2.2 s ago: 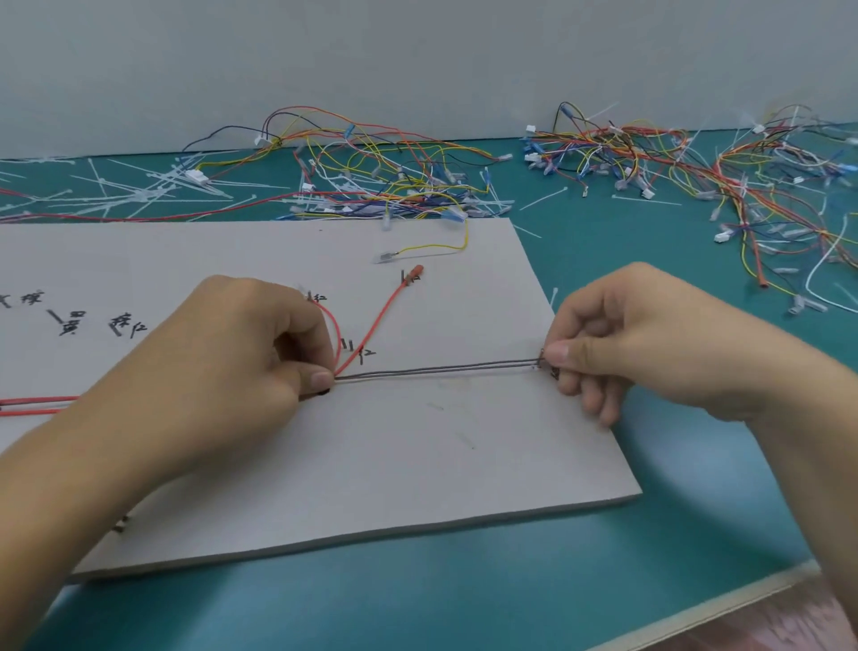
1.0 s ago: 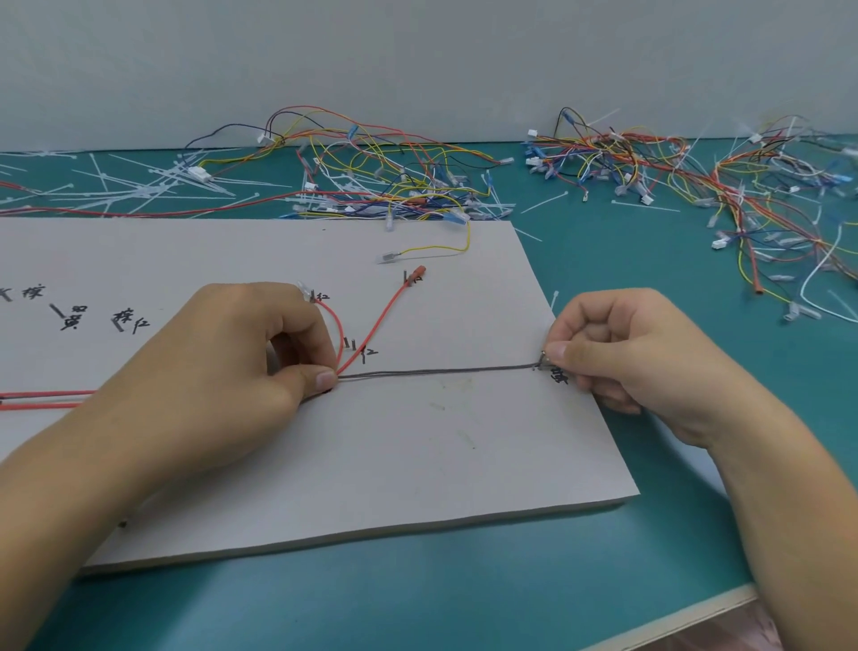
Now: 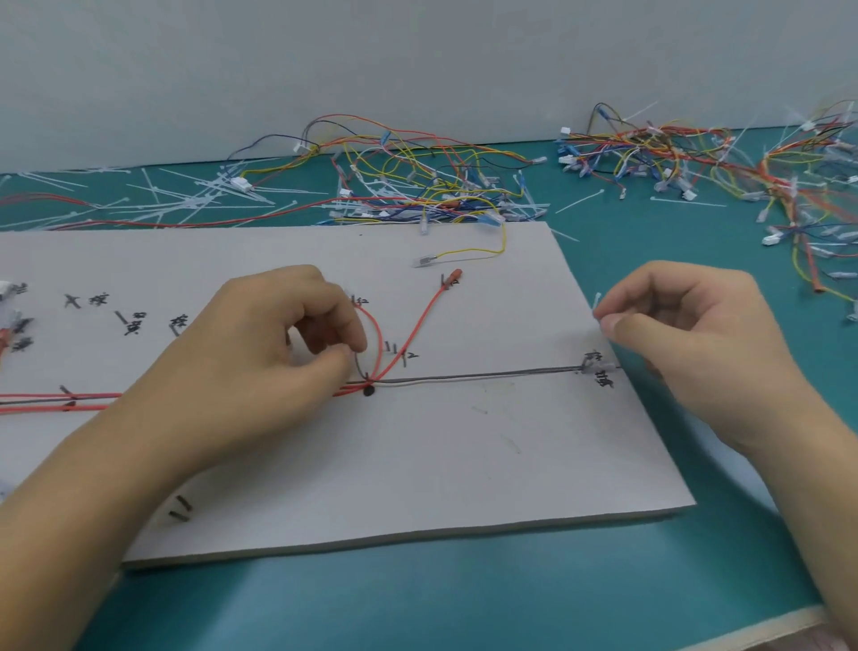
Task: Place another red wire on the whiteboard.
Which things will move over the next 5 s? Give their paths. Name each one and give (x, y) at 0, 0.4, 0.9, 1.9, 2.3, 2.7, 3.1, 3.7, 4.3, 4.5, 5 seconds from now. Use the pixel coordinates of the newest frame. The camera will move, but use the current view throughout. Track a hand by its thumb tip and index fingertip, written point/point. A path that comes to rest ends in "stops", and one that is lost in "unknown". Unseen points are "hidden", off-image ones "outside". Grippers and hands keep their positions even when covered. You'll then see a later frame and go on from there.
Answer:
red wire: (80, 397) (277, 389) (258, 388) (444, 393) (336, 407) (328, 408) (331, 409) (434, 399) (424, 394) stops
left hand: (335, 356)/(358, 361) (286, 295)/(297, 289) (205, 383)/(204, 356) (433, 370)/(416, 374) (161, 359)/(159, 345) (170, 433)/(185, 406) (154, 436)/(169, 400) (302, 406)/(301, 399) (239, 356)/(245, 332) (286, 389)/(278, 364) (275, 391)/(272, 394)
right hand: (601, 325)/(602, 324) (367, 365)/(365, 361) (358, 363)/(370, 373) (528, 320)/(517, 316) (417, 385)/(419, 391) (432, 381)/(451, 387) (438, 380)/(461, 387) (541, 364)/(560, 364) (391, 360)/(375, 357) (329, 429)/(294, 378) (323, 437)/(294, 385)

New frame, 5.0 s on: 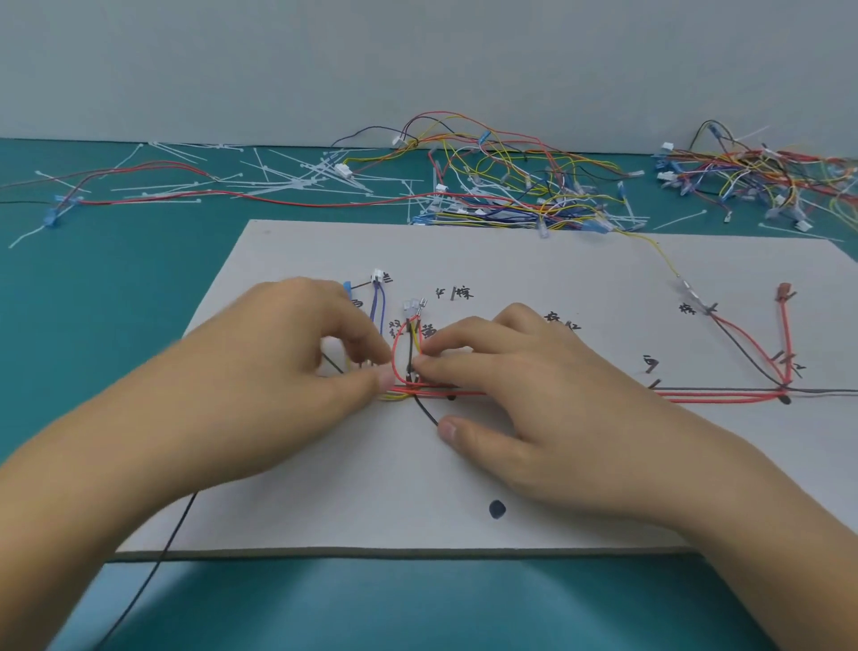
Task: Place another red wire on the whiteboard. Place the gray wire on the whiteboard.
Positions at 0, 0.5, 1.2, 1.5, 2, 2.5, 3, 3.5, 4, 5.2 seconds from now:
long gray wire: (161, 556) (217, 525) (381, 528) (484, 492) (549, 410) (570, 451) (567, 459) (557, 465) (534, 487) (447, 502)
left hand: (402, 368)/(391, 370) (219, 598)/(194, 514) (360, 509)/(380, 470) (480, 461)/(471, 446) (530, 419)/(527, 424) (547, 454)/(533, 467) (545, 457)/(530, 476) (543, 466)/(526, 486) (529, 499)/(513, 502) (379, 284)/(388, 296)
right hand: (436, 419)/(403, 366) (443, 422)/(414, 388) (461, 381)/(438, 382) (531, 327)/(494, 333) (545, 365)/(512, 349) (612, 452)/(599, 447) (612, 471)/(590, 460) (593, 476)/(578, 469) (596, 502)/(596, 480) (482, 515)/(502, 497)

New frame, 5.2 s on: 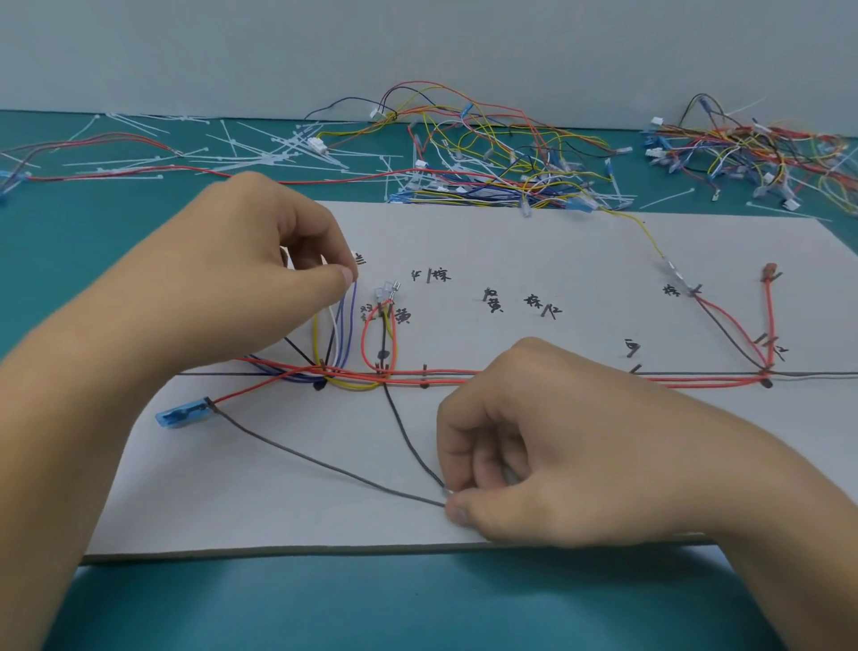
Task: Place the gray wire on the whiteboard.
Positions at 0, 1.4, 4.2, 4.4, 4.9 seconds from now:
long gray wire: (416, 497) (451, 491) stops
left hand: (346, 265)/(356, 278) (299, 237)/(320, 253) (312, 242)/(339, 234) (290, 146)/(323, 133) (315, 145)/(318, 144)
right hand: (452, 510)/(473, 491) (468, 375)/(464, 381) unknown

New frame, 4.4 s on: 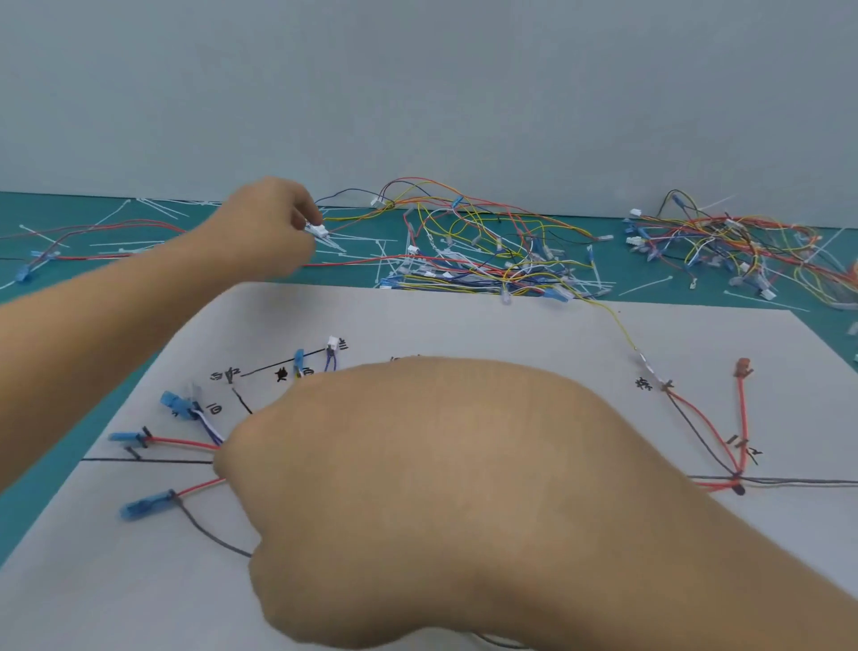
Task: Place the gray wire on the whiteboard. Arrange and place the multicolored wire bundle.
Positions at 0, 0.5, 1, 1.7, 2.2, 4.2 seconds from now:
multicolored wire bundle: (429, 217) (428, 217) (434, 211) (370, 235) (357, 288) (371, 243)
left hand: (289, 237)/(322, 225) (317, 230)/(320, 229) (366, 171)/(367, 182) (301, 187)/(332, 197) (238, 163)/(241, 177) (230, 174)/(221, 196)

